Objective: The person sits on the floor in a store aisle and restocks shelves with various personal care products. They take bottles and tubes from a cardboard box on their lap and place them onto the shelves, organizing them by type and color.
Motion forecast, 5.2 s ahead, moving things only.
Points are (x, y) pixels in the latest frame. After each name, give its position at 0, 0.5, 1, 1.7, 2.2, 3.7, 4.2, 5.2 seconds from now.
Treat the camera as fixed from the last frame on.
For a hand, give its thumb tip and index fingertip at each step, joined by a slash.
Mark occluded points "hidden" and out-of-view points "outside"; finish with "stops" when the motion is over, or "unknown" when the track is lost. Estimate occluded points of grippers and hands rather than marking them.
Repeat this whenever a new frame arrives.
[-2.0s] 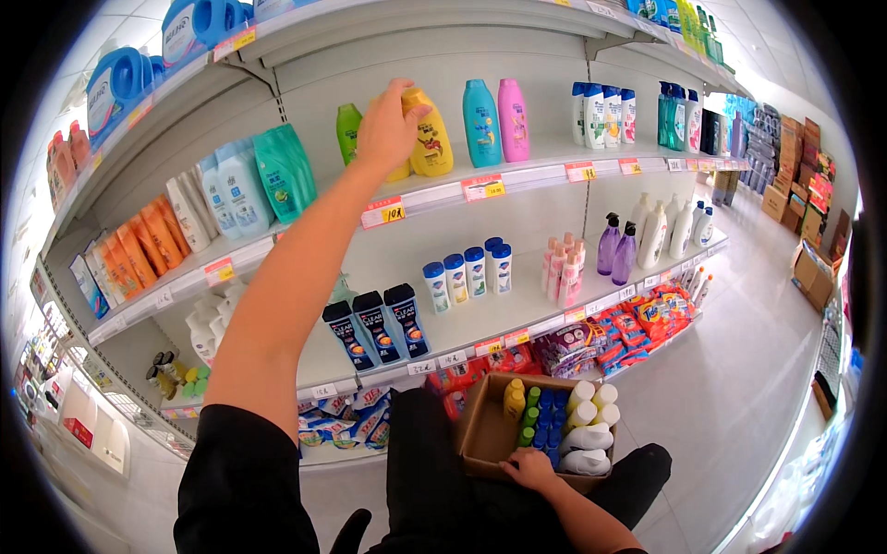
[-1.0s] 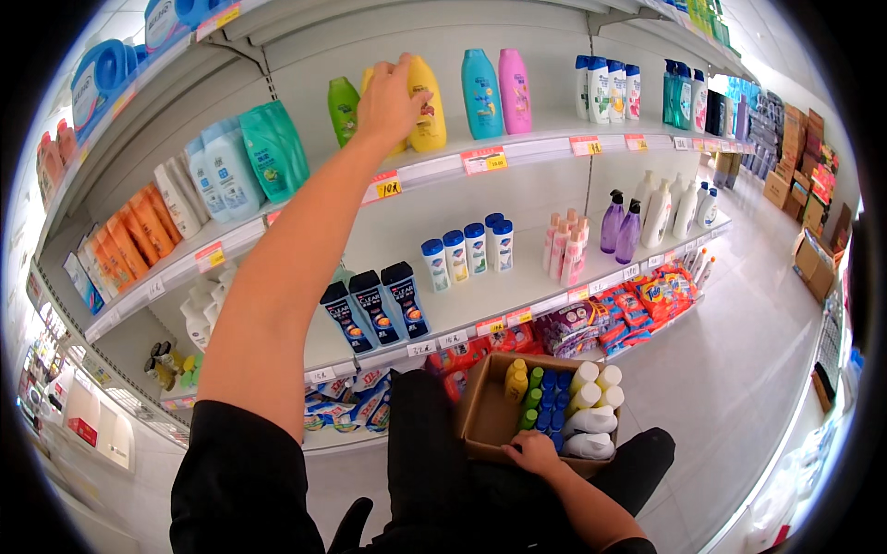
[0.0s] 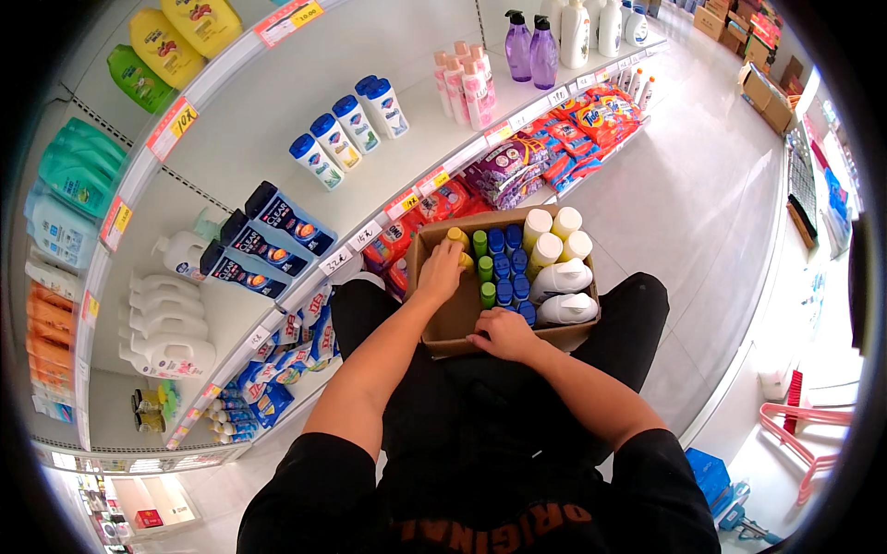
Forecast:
yellow shampoo bottle: (462, 258) (420, 281) (127, 91) (164, 53) (180, 42) (136, 46) stops
yellow shampoo bottle: (456, 237) (456, 237) (456, 237) (456, 237) (456, 237) (450, 269) (304, 7) (210, 6)
left hand: (462, 269)/(461, 251) (415, 270)/(400, 256) (104, 75)/(91, 63) (148, 19)/(136, 18) (179, 43)/(170, 53) (449, 260)/(439, 249) (240, 12)/outside (212, 0)/outside

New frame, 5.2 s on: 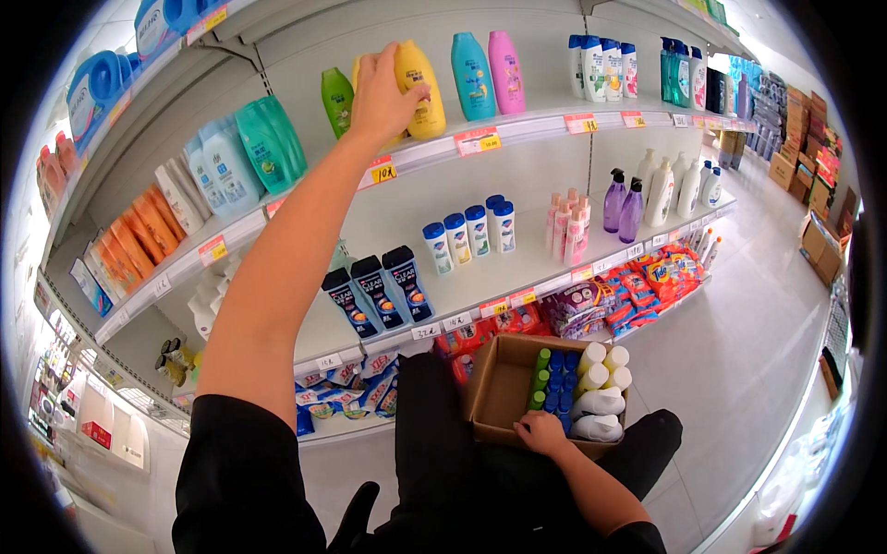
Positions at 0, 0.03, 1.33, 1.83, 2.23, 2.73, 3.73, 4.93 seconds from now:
green shampoo bottle: (536, 400) (536, 400) (536, 400) (536, 400) (536, 400) (536, 400) (536, 400) (505, 309)
left hand: (423, 88)/(394, 47) (425, 92)/(394, 50) (509, 464)/(500, 467) (384, 507)/(379, 510) (504, 346)/(507, 343) (501, 384)/(494, 372) (501, 390)/(498, 378) (510, 396)/(508, 392)
right hand: (516, 427)/(523, 428) (516, 427)/(524, 429) (519, 428)/(525, 430) (515, 427)/(520, 428) (520, 427)/(525, 426) (633, 299)/(637, 287) outside (516, 302)/(539, 282)

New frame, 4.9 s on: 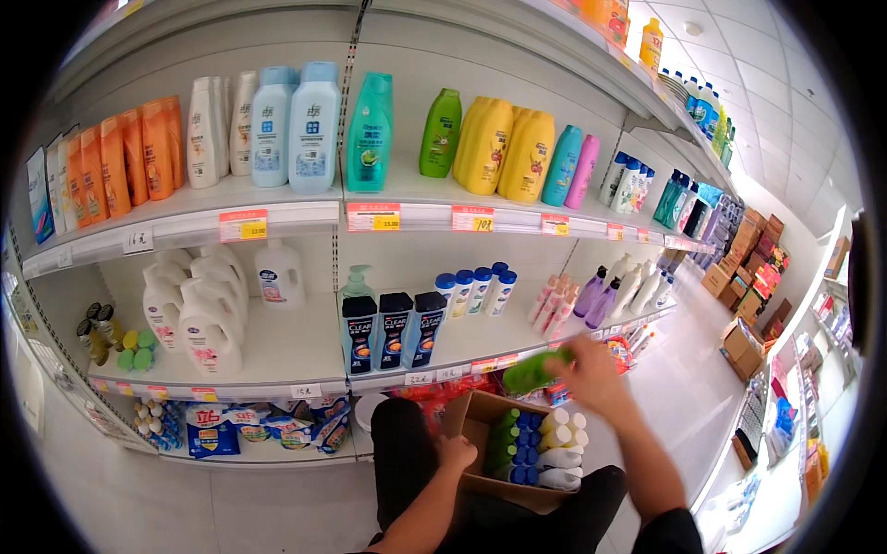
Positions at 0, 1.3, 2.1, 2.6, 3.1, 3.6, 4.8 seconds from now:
green shampoo bottle: (535, 371) (423, 130) (418, 133) (407, 127) (413, 140) stops
right hand: (552, 368)/(569, 354) (427, 87)/(429, 79) (426, 110)/(424, 73) (421, 119)/(419, 81) (433, 109)/(435, 66) (518, 395)/(520, 392) (577, 344)/(587, 327)

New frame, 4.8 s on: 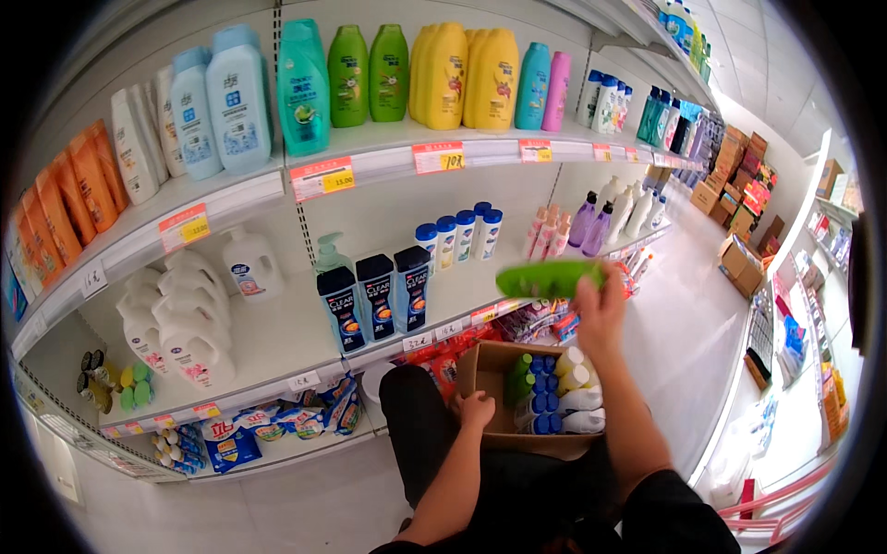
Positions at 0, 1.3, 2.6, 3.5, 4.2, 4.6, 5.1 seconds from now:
green shampoo bottle: (549, 280) (408, 84) (397, 91) stops
green shampoo bottle: (520, 385) (520, 385) (520, 385) (533, 330) (381, 62) (366, 66) (357, 77)
right hand: (577, 280)/(585, 260) (389, 51)/(406, 18) (546, 319)/(555, 311) (549, 324)/(555, 310) (403, 5)/outside (377, 14)/(368, 8) (362, 54)/(351, 14)

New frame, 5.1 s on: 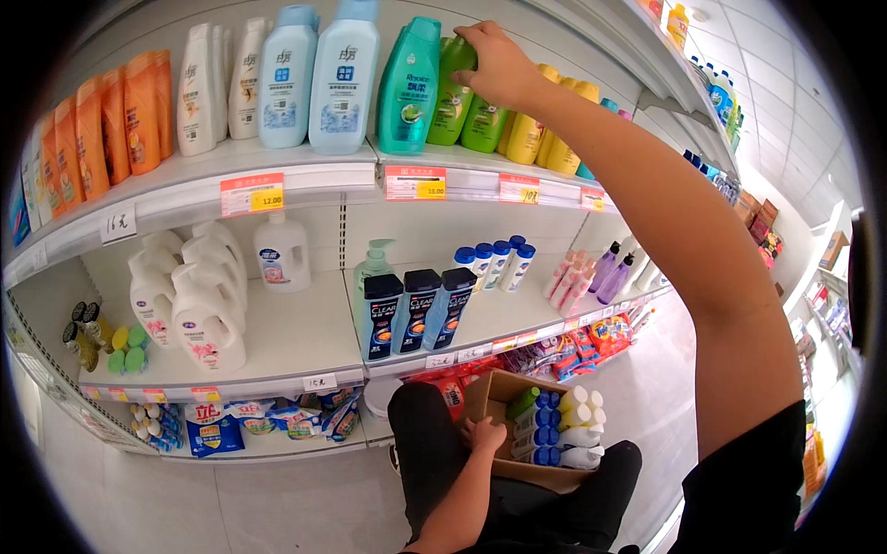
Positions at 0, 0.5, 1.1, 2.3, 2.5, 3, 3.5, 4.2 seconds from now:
green shampoo bottle: (523, 402) (523, 402) (523, 402) (522, 394) (540, 356) (573, 115) (468, 97) (452, 105)
right hand: (459, 71)/(456, 29) (462, 86)/(458, 31) (544, 162)/(531, 155) (526, 392)/(533, 382) (555, 356)/(561, 341) (612, 80)/(600, 66) (492, 57)/(483, 43) (522, 215)/(537, 180)

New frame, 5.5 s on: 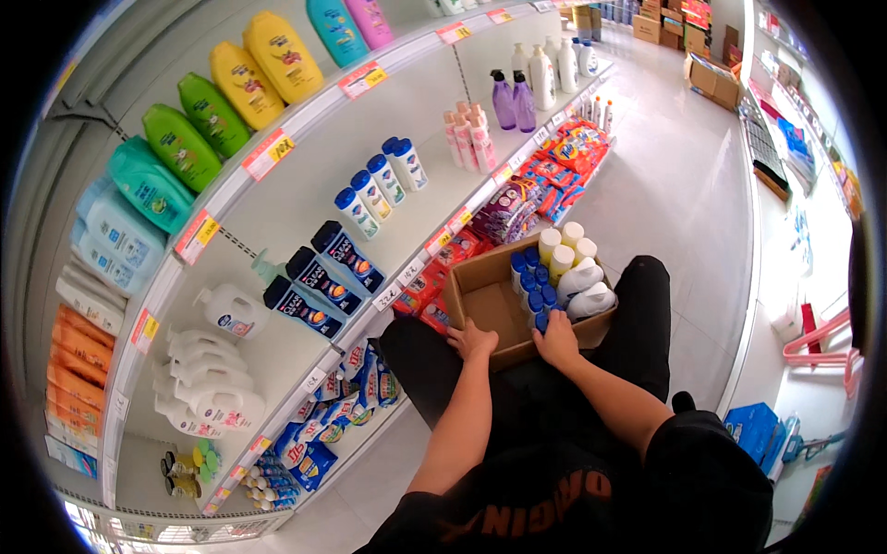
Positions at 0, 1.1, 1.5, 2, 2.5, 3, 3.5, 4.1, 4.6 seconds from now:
white bottle with blue cap: (538, 321) (541, 331) (542, 329) (531, 326) (523, 331) (503, 310) (426, 207) (396, 208) (388, 201)
left hand: (490, 333)/(469, 320) (547, 333)/(532, 339) (550, 334)/(533, 334) (538, 330)/(526, 332) (525, 337)/(510, 337) (495, 313)/(481, 315) (407, 213)/(393, 216) (405, 223)/(383, 221) (401, 228)/(386, 234)
right hand: (535, 330)/(550, 321) (601, 275)/(601, 288) (640, 230)/(647, 231) (543, 316)/(547, 308) (546, 356)/(548, 354) (533, 360)/(534, 356) (532, 362)/(532, 359) (532, 365)/(532, 361) (528, 369)/(530, 367)

